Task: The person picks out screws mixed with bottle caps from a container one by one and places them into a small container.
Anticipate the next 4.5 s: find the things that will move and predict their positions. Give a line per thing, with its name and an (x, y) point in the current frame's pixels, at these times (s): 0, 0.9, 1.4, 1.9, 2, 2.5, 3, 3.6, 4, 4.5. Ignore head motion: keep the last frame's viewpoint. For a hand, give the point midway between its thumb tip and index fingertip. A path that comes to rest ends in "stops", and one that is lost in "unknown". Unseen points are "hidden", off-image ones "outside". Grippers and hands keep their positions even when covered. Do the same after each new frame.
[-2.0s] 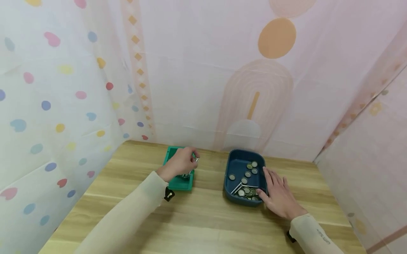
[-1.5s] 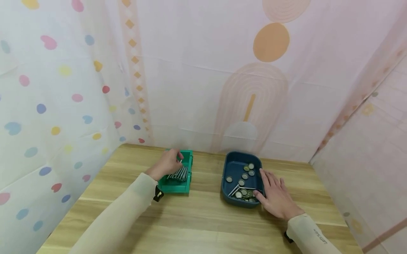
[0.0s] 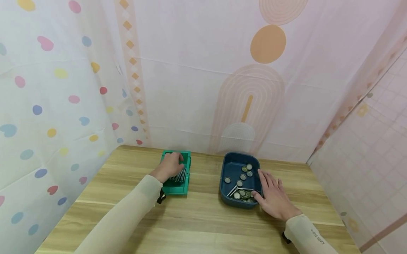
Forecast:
left hand: (174, 162) (192, 160) (209, 166) (225, 174) (228, 176) (230, 184) (229, 184) (233, 181) (231, 180) unknown

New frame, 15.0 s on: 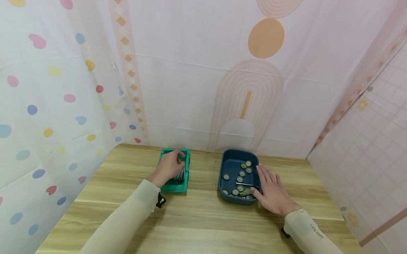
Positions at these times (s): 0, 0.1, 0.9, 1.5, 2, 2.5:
left hand: (175, 159) (175, 159) (190, 162) (205, 168) (220, 171) (229, 174)

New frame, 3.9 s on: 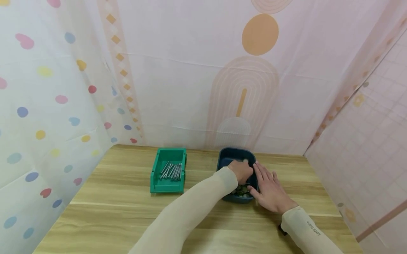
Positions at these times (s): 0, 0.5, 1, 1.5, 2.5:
silver metal screw: (244, 183) (244, 183) (245, 180) (245, 176) (230, 172)
left hand: (238, 177) (234, 177) (233, 178) (234, 176) (224, 171)

